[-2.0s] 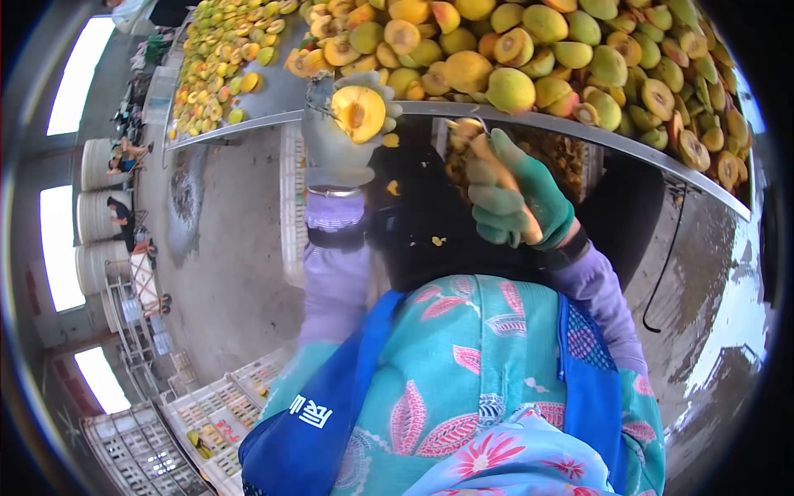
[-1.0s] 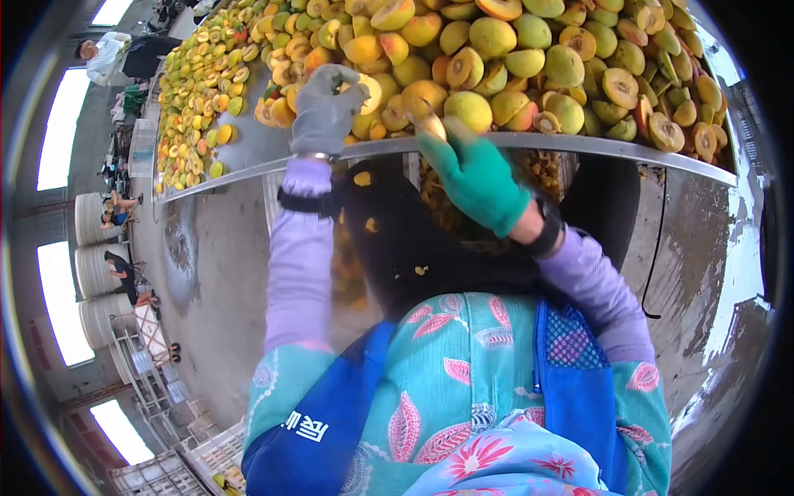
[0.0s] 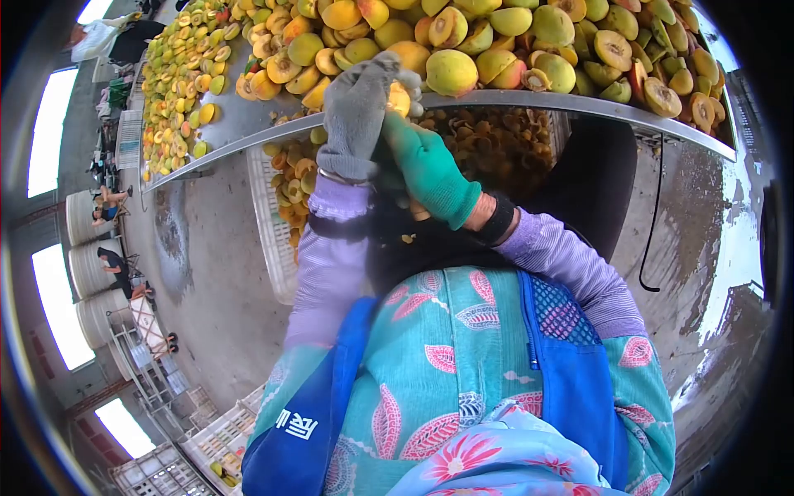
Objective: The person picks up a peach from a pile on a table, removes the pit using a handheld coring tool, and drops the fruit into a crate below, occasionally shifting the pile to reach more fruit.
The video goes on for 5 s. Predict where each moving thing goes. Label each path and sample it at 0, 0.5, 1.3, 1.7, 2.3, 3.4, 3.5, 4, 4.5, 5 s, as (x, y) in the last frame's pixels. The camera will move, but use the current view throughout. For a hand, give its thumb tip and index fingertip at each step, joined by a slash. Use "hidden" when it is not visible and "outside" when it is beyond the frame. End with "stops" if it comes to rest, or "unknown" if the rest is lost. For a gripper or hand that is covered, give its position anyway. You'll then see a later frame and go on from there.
wooden-handled coring tool: (404, 146) (422, 167) (406, 105) (382, 108) (398, 117) (441, 135) (445, 137) (457, 151) (464, 147) (465, 147)
yellow peach half: (396, 99) (420, 105) hidden hidden hidden hidden hidden hidden hidden hidden
yellow peach half: (316, 93) (316, 93) (301, 88) (360, 99) (388, 98) (441, 75) (443, 71) (457, 81) hidden hidden
left hand: (393, 64)/(406, 72) (439, 92)/(435, 87) (317, 92)/(299, 82) (368, 96)/(363, 77) (381, 92)/(378, 72) (413, 32)/(439, 49) (423, 28)/(450, 50) (459, 57)/(484, 79) (412, 15)/(435, 16) (430, 22)/(443, 6)
right hand: (388, 117)/(371, 150) (415, 116)/(402, 158) (396, 102)/(399, 131) (370, 109)/(384, 120) (389, 126)/(400, 137) (427, 94)/(424, 116) (434, 89)/(426, 129) (439, 91)/(419, 131) (460, 97)/(438, 130) (464, 95)/(446, 124)

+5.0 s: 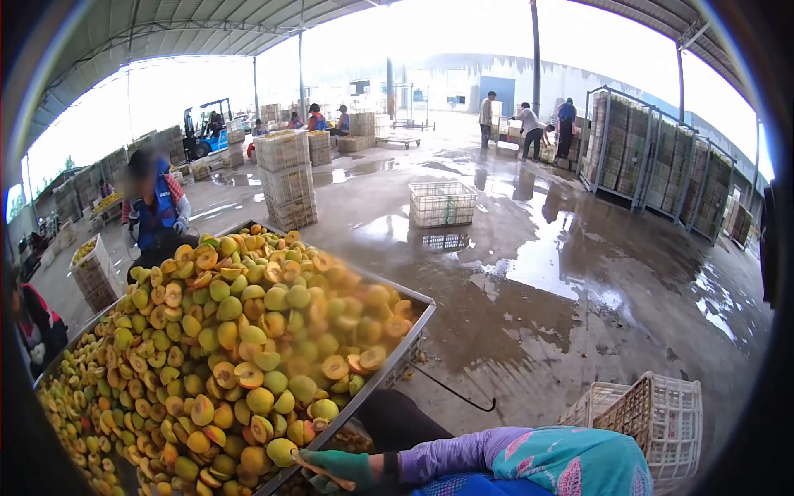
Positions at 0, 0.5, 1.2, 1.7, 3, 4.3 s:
wooden-handled coring tool: (320, 471) (295, 456) (260, 431) (223, 416) (296, 489) (268, 456)
left hand: (262, 428)/(260, 416) (203, 477)/(190, 465) (241, 447)/(211, 432) (239, 456)/(218, 437) (262, 466)/(273, 460) (256, 472)/(241, 459)
right hand: (297, 450)/(303, 469) (289, 457)/(291, 469) (256, 448)/(264, 441) (217, 427)/(225, 414) (289, 490)/outside (265, 459)/(274, 461)

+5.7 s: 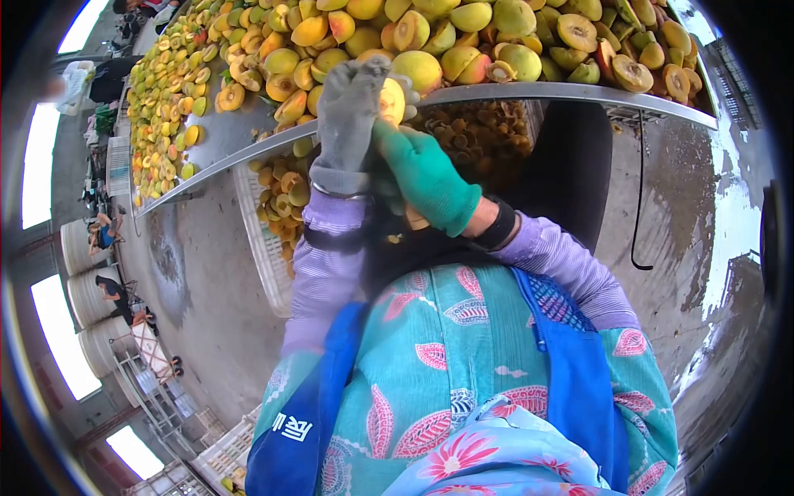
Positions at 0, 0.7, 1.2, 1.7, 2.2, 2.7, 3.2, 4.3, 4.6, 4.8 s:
wooden-handled coring tool: (397, 149) (438, 179) (336, 113) (372, 121) (383, 157) (381, 173) (438, 176) (382, 120) (383, 124) (390, 126)
yellow peach half: hidden (288, 107) (321, 102) (358, 101) (374, 96) (367, 111) hidden hidden hidden hidden
yellow peach half: hidden hidden hidden hidden hidden hidden (317, 100) (357, 110) (372, 102) (384, 98)
left hand: (372, 63)/(392, 70) (268, 121)/(260, 127) (315, 99)/(309, 85) (328, 85)/(339, 78) (357, 69)/(374, 67) (342, 78)/(366, 79) (303, 120)/(290, 121) (341, 90)/(367, 80) (355, 85)/(368, 82) (367, 76)/(385, 77)
right hand: (376, 124)/(374, 156) (420, 138)/(413, 159) (331, 130)/(361, 126) (360, 128)/(383, 136) (362, 112)/(359, 150) (352, 132)/(351, 170) (424, 136)/(419, 160) (370, 129)/(393, 136) (370, 132)/(379, 138) (372, 125)/(375, 141)

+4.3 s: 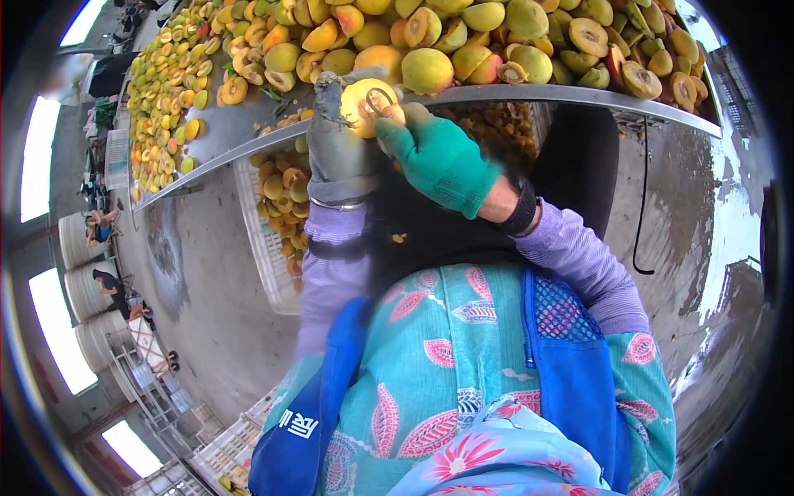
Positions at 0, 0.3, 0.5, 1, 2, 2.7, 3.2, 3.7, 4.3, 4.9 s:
wooden-handled coring tool: (393, 118) (394, 122) (401, 124) (402, 117) (428, 156) (442, 171) (363, 99) (381, 105) (394, 112) (393, 122)
yellow peach half: (367, 107) (383, 98) (395, 95) (393, 87) (413, 89) hidden hidden hidden hidden hidden
yellow peach half: hidden hidden hidden hidden hidden (340, 62) (336, 94) (369, 98) (383, 100) (390, 97)
left hand: (352, 85)/(378, 76) (367, 80)/(379, 78) (380, 71)/(397, 74) (390, 77)/(393, 66) (396, 55)/(436, 76) (327, 82)/(328, 57) (354, 95)/(339, 60) (358, 80)/(363, 66) (368, 82)/(374, 73) (370, 57)/(390, 66)
right hand: (381, 127)/(403, 134) (381, 130)/(389, 136) (384, 122)/(384, 139) (390, 112)/(388, 138) (410, 106)/(403, 142) (434, 127)/(425, 156) (356, 112)/(382, 116) (371, 126)/(400, 124) (383, 129)/(413, 131) (376, 120)/(380, 139)

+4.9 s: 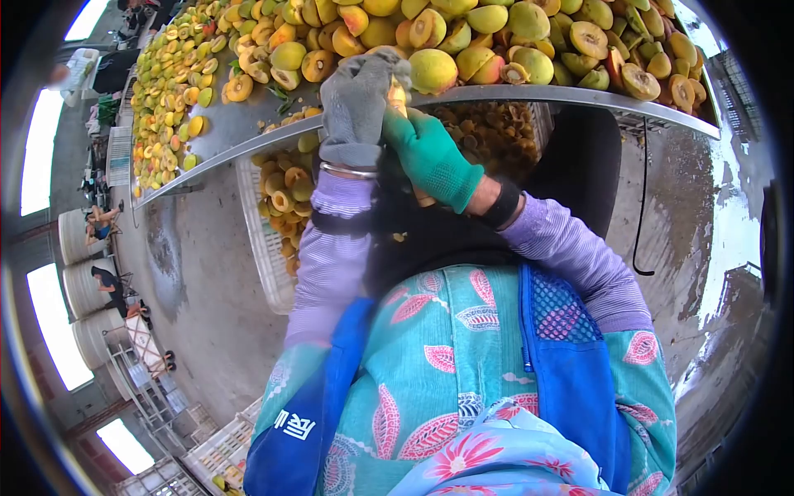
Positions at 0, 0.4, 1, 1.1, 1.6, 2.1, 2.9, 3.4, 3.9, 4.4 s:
wooden-handled coring tool: (398, 118) (408, 139) (405, 159) (443, 168) (370, 120) (388, 116) (412, 115) (427, 138) (397, 101) (402, 112)
yellow peach half: (396, 94) (406, 83) (276, 168) (288, 181) hidden hidden hidden hidden hidden hidden
small yellow-green peach half: hidden hidden (337, 82) (337, 82) (350, 100) (371, 105) (398, 102) (391, 80) (368, 91) (383, 95)
left hand: (377, 54)/(396, 64) (412, 51)/(417, 66) (264, 132)/(280, 130) (284, 117)/(281, 124) (349, 87)/(354, 74) (357, 90)/(373, 78) (396, 89)/(405, 75) (384, 71)/(395, 55) (355, 70)/(386, 68) (349, 66)/(398, 77)
right hand: (382, 115)/(385, 135) (391, 92)/(379, 124) (390, 124)/(398, 157) (418, 129)/(418, 155) (366, 127)/(382, 134) (377, 127)/(399, 132) (397, 121)/(391, 123) (402, 91)/(401, 119) (385, 112)/(406, 118) (386, 117)/(391, 135)

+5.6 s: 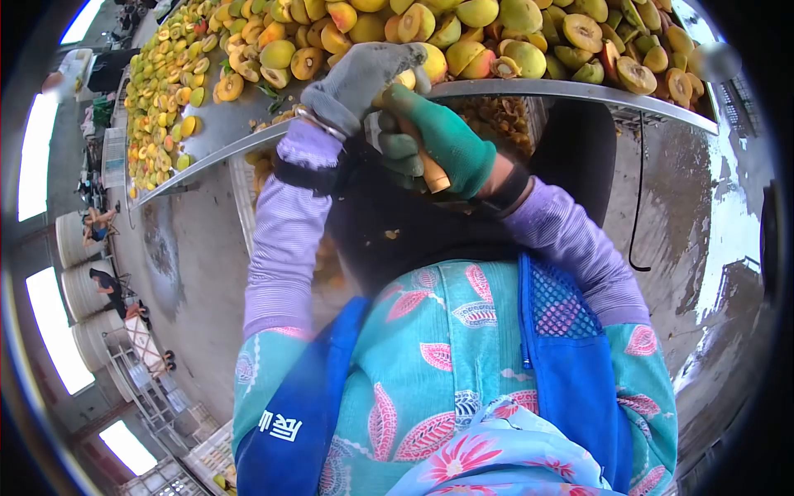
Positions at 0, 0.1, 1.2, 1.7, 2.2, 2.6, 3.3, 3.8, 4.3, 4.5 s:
wooden-handled coring tool: (416, 143) (409, 124) (389, 86) (398, 92) (402, 101) (401, 134) (349, 152) (441, 116) (393, 72) (368, 86)
small yellow-green peach half: (403, 81) (395, 65) hidden hidden hidden hidden hidden hidden hidden hidden
large orange peach half: hidden hidden (371, 65) (387, 67) (397, 72) (395, 75) (324, 94) hidden hidden hidden
yellow peach half: hidden hidden hidden hidden hidden hidden hidden hidden (305, 45) (344, 72)
left hand: (413, 44)/(426, 69) (391, 37)/(417, 53) (324, 39)/(374, 30) (359, 55)/(377, 42) (370, 47)/(378, 40) (392, 61)/(402, 48) (293, 88)/(319, 76) (336, 26)/(352, 1) (313, 38)/(319, 27) (334, 62)/(356, 49)
right hand: (390, 89)/(386, 126) (394, 76)/(390, 112) (378, 96)/(403, 106) (380, 112)/(399, 107) (385, 107)/(397, 115) (379, 93)/(379, 131) (341, 113)/(334, 153) (434, 70)/(420, 107) (385, 79)/(398, 95) (363, 98)/(385, 103)

